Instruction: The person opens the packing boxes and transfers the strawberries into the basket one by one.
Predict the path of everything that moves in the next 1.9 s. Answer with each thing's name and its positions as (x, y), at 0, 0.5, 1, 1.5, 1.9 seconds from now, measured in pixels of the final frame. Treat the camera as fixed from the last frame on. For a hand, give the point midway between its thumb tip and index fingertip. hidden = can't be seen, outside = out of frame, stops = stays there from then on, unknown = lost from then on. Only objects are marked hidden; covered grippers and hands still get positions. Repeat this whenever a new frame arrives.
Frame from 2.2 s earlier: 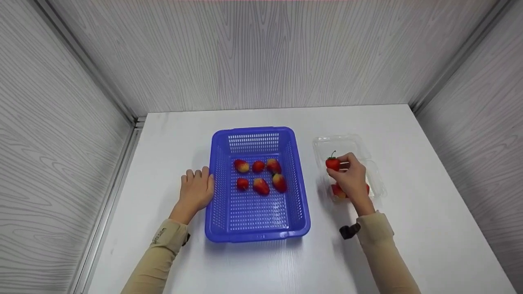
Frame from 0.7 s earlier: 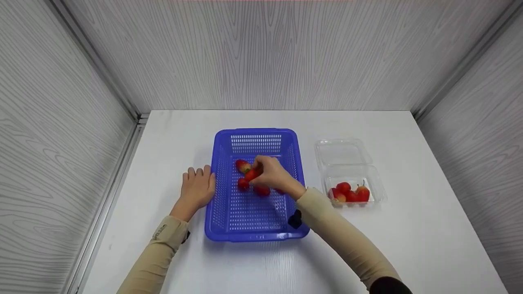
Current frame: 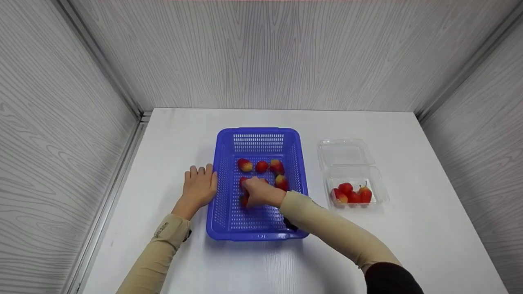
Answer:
right hand: (244, 196) (243, 199) (244, 199) (243, 192) (256, 176)

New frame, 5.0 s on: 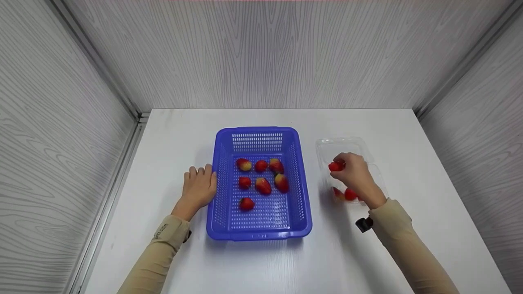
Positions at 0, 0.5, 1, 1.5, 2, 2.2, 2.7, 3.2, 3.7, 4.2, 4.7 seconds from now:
round red strawberry: (336, 167) (310, 171) (280, 186) (268, 197) (263, 201) stops
right hand: (328, 163) (302, 168) (273, 186) (264, 194) (260, 198) (260, 197) (259, 195) (272, 184) (320, 168) (362, 177) (360, 188)

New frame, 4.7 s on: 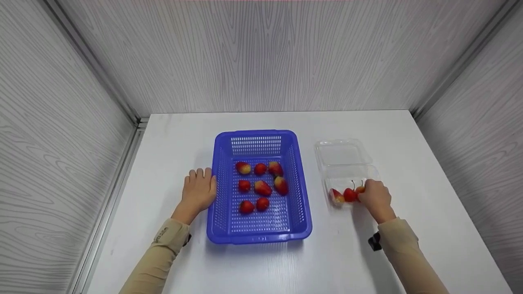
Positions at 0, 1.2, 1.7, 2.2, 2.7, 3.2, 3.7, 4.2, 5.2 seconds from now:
long red and yellow strawberry: (360, 192) (363, 183) (355, 177) (337, 174) (308, 179) (283, 187) (277, 196) (275, 201) (277, 201)
right hand: (359, 189) (359, 180) (350, 174) (332, 171) (303, 176) (278, 184) (274, 191) (276, 195) (279, 189)

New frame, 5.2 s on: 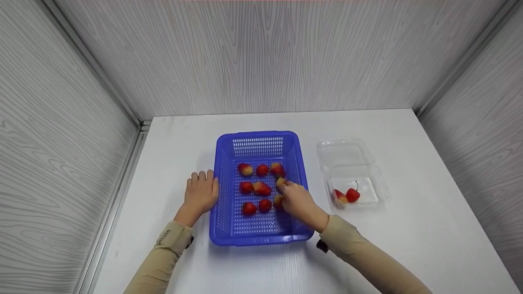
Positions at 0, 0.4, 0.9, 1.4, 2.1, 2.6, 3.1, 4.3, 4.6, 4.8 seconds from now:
round red strawberry: (353, 195) (353, 195) (352, 194) (351, 193) (350, 193) (351, 194) (356, 187) (287, 204) (267, 212) (261, 218)
right hand: (281, 190) (299, 176) (348, 185) (348, 190) (346, 190) (347, 189) (351, 182) (280, 199) (259, 208) (253, 213)

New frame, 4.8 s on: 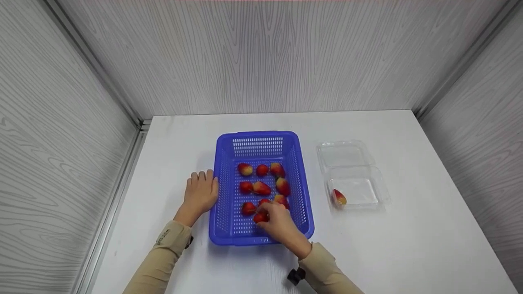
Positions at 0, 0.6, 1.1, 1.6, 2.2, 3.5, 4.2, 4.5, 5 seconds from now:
round red strawberry: (261, 218) (254, 228) stops
long red and yellow strawberry: (339, 198) (339, 198) (339, 198) (339, 198) (339, 198) (339, 198) (341, 195) (344, 194) (348, 187)
right hand: (253, 213) (249, 221) (249, 221) (249, 218) (289, 180) (335, 193) (333, 191) (335, 191) (340, 184)

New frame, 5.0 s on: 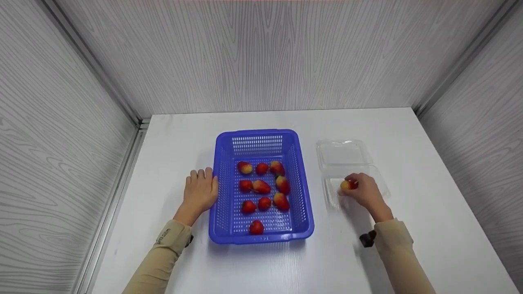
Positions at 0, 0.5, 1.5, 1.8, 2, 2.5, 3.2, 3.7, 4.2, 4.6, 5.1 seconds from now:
long red and yellow strawberry: (348, 185) (352, 172) (296, 179) (277, 200) (273, 214) (266, 225) stops
right hand: (340, 182) (345, 167) (288, 175) (269, 196) (267, 209) (260, 220) (258, 218) (259, 212) (263, 213) (268, 210) (292, 193)

